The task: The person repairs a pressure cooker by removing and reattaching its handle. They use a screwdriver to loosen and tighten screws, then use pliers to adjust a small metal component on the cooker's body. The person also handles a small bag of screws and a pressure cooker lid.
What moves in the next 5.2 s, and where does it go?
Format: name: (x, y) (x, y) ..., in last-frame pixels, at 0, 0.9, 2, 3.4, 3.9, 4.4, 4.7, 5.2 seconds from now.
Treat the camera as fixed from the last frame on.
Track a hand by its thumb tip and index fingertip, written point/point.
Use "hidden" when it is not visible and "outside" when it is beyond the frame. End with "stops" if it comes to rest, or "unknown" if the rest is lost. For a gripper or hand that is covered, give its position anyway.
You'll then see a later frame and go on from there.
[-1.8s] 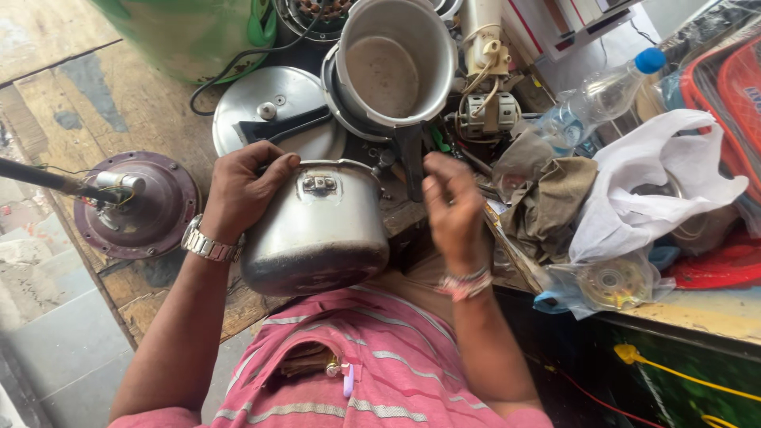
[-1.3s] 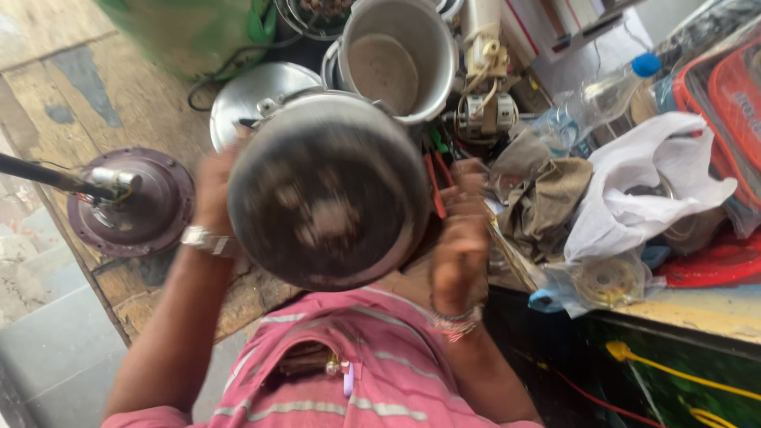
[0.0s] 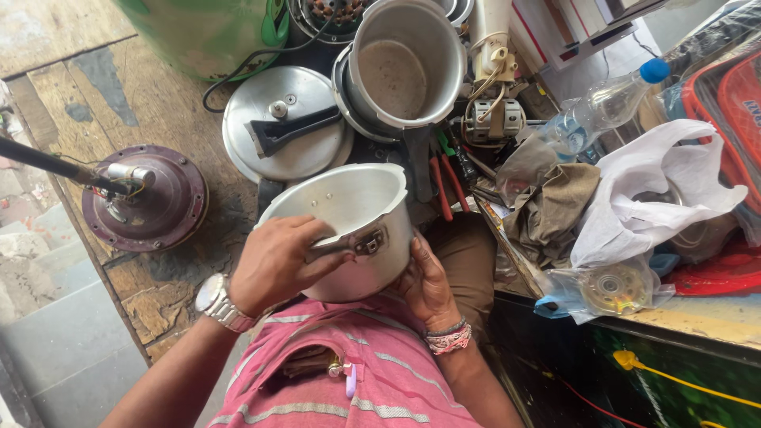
aluminium pressure cooker body without handle: (342, 232) (289, 153) (330, 46) (380, 12) (368, 15) (329, 13) (323, 7) (322, 3)
pressure cooker pot with black handle: (404, 68) (404, 68) (404, 68) (404, 68) (401, 84) (390, 69) (381, 62) (386, 71)
left hand: (346, 260)/(330, 245) (284, 146)/(316, 143) (295, 64)/(252, 83) (368, 86)/(345, 44) (341, 62)/(305, 9) (311, 74)/outside (303, 45)/outside (309, 57)/outside
right hand: (419, 242)/(401, 222) (376, 225)/(393, 177) (350, 235)/(372, 182) (359, 199)/(413, 154) (436, 138)/(442, 94) (389, 169)/(415, 117) (382, 162)/(398, 116) (370, 186)/(407, 122)

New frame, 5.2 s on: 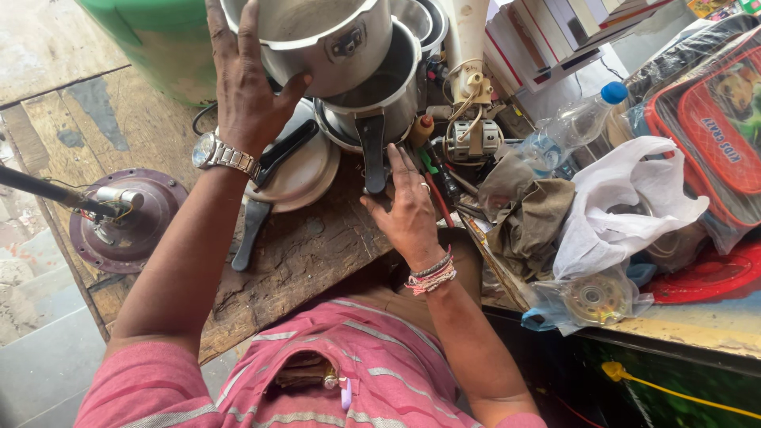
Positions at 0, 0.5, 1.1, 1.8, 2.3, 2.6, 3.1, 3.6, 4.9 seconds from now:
left hand: (303, 85)/(246, 6) (330, 267)/(318, 230) (328, 282)/(316, 243) (328, 280)/(319, 247) (326, 282)/(319, 256) (325, 282)/(318, 256) (323, 280)/(317, 257) (315, 282)/(311, 259) (315, 277)/(310, 258)
right hand: (362, 203)/(396, 143) (381, 282)/(381, 276) (385, 228)/(388, 222) (350, 222)/(352, 214) (361, 213)/(363, 205) (354, 235)/(356, 225) (344, 232)/(346, 220) (354, 233)/(357, 221) (358, 235)/(363, 220)

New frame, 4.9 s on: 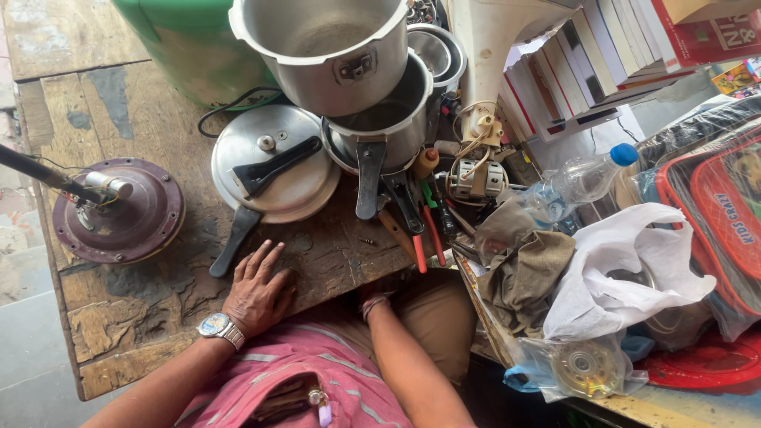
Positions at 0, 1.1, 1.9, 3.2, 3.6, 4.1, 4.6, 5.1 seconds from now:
right hand: (348, 250)/(355, 236) (344, 263)/(349, 242) (359, 253)/(349, 249) (351, 272)/(348, 251) (348, 282)/(348, 260) (341, 269)/(345, 251) (348, 273)/(349, 260) (352, 272)/(353, 259)

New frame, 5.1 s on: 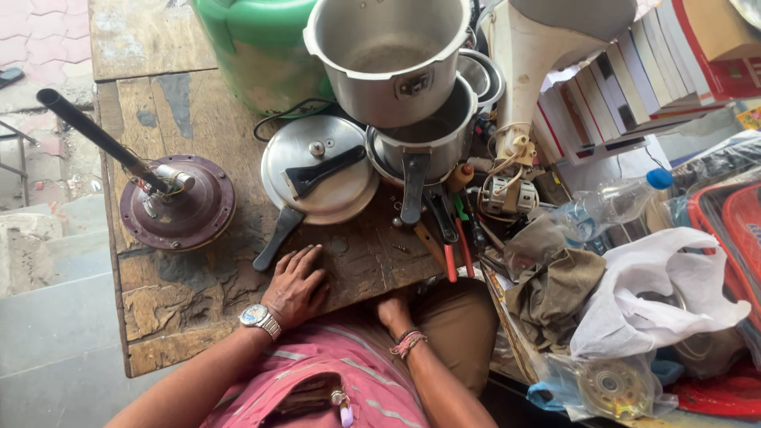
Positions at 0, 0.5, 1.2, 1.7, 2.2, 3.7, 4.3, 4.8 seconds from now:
small plastic bag of screws: hidden hidden hidden hidden hidden (370, 268) (343, 246) (355, 256)
left hand: (329, 283)/(327, 267) (330, 282)/(326, 268) (331, 285)/(325, 268) (336, 321)/(329, 261) (336, 313)/(328, 252) (337, 307)/(326, 248) (337, 234)/(332, 218) (354, 249)/(339, 231)
right hand: (372, 280)/(374, 267) (396, 280)/(394, 264) (363, 278)/(368, 258) (359, 281)/(368, 254) (362, 295)/(367, 284) (375, 272)/(370, 252) (362, 248)/(366, 239) (343, 295)/(354, 263)

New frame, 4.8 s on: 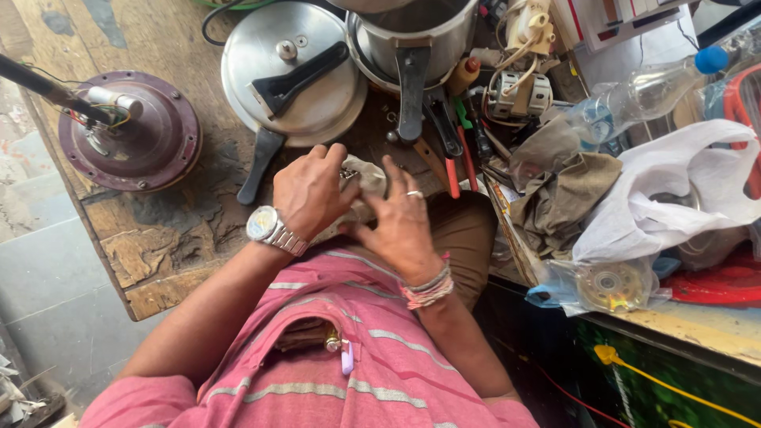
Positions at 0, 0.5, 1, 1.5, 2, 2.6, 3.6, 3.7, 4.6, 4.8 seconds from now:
small plastic bag of screws: (360, 184) (352, 185) (356, 189) (358, 175) (346, 177) (354, 183) (375, 160) (377, 157) (363, 162) (357, 160)
left hand: (359, 177)/(339, 158) (326, 190)/(324, 156) (331, 174)/(329, 151) (330, 174)/(339, 135) (308, 171)/(287, 146) (326, 173)/(309, 148) (355, 175)/(365, 155) (356, 174)/(365, 150) (355, 174)/(358, 144) (365, 178)/(369, 150)
right hand: (352, 227)/(359, 192) (351, 216)/(372, 191) (397, 208)/(389, 197) (345, 203)/(335, 194) (336, 183)/(328, 171) (354, 181)/(345, 169) (396, 159)/(375, 159) (392, 164)/(370, 154) (372, 159)/(364, 151) (378, 158)/(364, 151)

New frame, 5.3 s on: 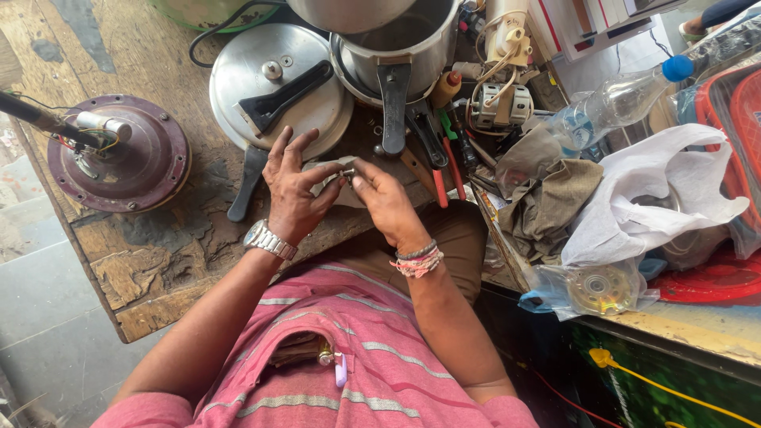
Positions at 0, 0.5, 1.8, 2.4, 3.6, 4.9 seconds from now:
small metal screw: (348, 172) (339, 192) (342, 185) (341, 185) (333, 190) outside
left hand: (341, 181)/(343, 166) (337, 202)/(336, 186) (336, 194)/(339, 177) (336, 194)/(342, 175) (328, 199)/(332, 183) (329, 196)/(323, 157)
right hand: (355, 178)/(348, 160) (351, 193)/(348, 182) (355, 188)/(350, 174) (351, 180)/(344, 176) (344, 185)/(336, 185) outside

